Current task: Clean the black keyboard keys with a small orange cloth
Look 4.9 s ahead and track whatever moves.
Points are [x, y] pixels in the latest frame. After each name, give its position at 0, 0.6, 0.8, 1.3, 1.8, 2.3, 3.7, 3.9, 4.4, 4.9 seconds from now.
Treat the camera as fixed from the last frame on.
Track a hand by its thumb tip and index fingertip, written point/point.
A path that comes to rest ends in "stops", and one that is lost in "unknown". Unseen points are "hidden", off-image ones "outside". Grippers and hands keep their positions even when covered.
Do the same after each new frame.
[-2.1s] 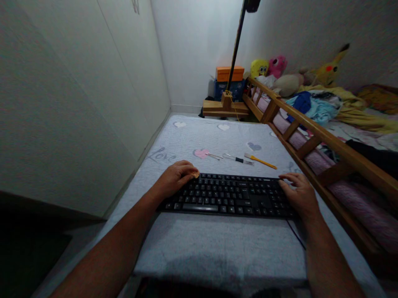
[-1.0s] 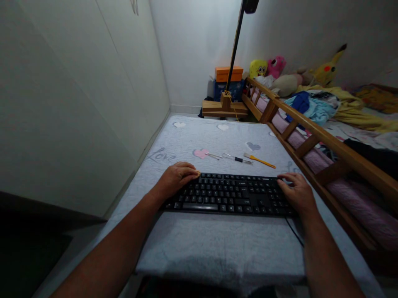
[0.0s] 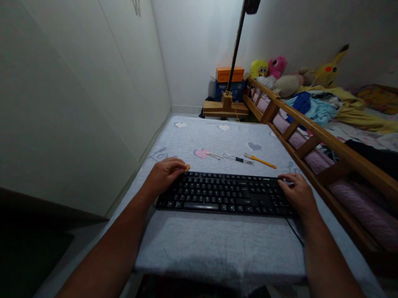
small orange cloth: [187, 168] [187, 171] [178, 171] [171, 168] [170, 168] [186, 173] [180, 171] [180, 171] [181, 171] [171, 168]
left hand: [187, 170]/[188, 170] [185, 172]/[189, 175] [177, 171]/[179, 174] [170, 169]/[172, 172] [171, 168]/[171, 171] [185, 174]/[188, 176] [177, 172]/[179, 172] [176, 173]/[180, 174] [181, 176]/[181, 175] [172, 169]/[171, 171]
right hand: [279, 180]/[277, 178] [279, 180]/[277, 178] [279, 180]/[277, 178] [282, 179]/[278, 178] [288, 179]/[283, 177] stops

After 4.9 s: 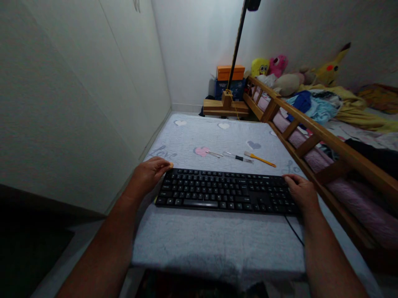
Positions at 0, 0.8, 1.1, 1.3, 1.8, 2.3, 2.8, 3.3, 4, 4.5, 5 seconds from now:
small orange cloth: [170, 166] [170, 169] [167, 180] [165, 189] [198, 176] [188, 176] [165, 177] [219, 185] [185, 180] [163, 178] [220, 189]
left hand: [172, 167]/[171, 169] [172, 170]/[172, 173] [169, 181]/[169, 184] [166, 190]/[166, 194] [198, 178]/[199, 179] [186, 178]/[190, 179] [164, 177]/[166, 178] [218, 188]/[219, 190] [184, 182]/[186, 183] [162, 181]/[164, 181] [220, 192]/[222, 193]

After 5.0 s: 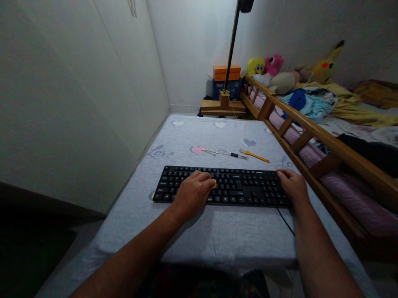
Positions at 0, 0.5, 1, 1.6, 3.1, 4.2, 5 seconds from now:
small orange cloth: [215, 184] [198, 181] [172, 178] [174, 178] [173, 175] [186, 181] [185, 183]
left hand: [214, 187]/[216, 188] [197, 184]/[200, 183] [172, 181]/[174, 180] [173, 182]/[175, 179] [172, 178]/[175, 177] [184, 183]/[188, 183] [184, 186]/[187, 184]

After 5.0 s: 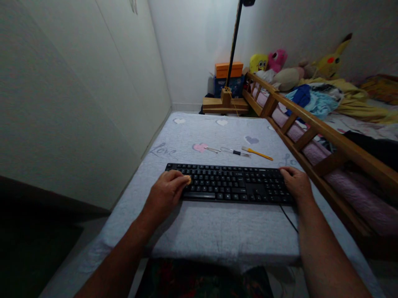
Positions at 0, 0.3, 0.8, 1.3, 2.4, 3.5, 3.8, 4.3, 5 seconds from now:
small orange cloth: [188, 180] [210, 185] [193, 184] [169, 183] [162, 182] [191, 191] [179, 190] [159, 188] [160, 185]
left hand: [187, 183]/[190, 181] [208, 189]/[212, 190] [190, 187]/[195, 187] [168, 187]/[171, 186] [159, 186]/[165, 184] [189, 195]/[194, 193] [177, 196]/[181, 192] [154, 194]/[160, 189] [158, 189]/[163, 187]

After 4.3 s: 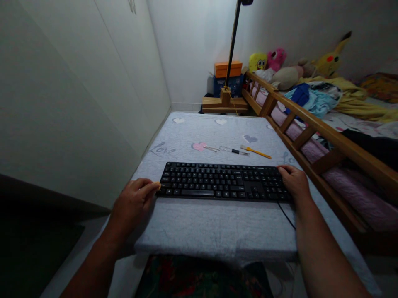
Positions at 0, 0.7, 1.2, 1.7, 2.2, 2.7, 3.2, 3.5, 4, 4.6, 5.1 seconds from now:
small orange cloth: [159, 186] [159, 183] [213, 184] [197, 183] [167, 182] [173, 180] [170, 188] [156, 186] [213, 182] [189, 181] [165, 180]
left hand: [154, 192]/[160, 187] [157, 187]/[162, 185] [212, 187]/[216, 188] [194, 187]/[199, 186] [165, 188]/[170, 184] [172, 186]/[175, 182] [167, 194]/[172, 189] [153, 189]/[157, 186] [212, 185]/[215, 187] [186, 184]/[191, 186] [161, 184]/[166, 184]

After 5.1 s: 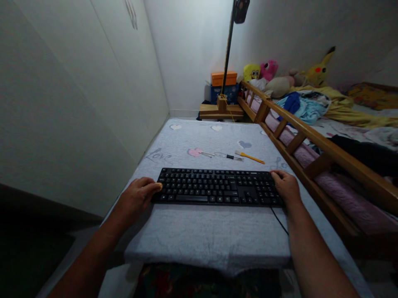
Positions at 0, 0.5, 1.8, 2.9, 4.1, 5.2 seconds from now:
small orange cloth: [160, 186] [167, 180] [197, 182] [158, 177] [206, 178] [166, 176]
left hand: [156, 190]/[161, 189] [162, 186]/[167, 183] [195, 186]/[198, 188] [155, 181]/[159, 179] [204, 183]/[207, 184] [164, 179]/[168, 180]

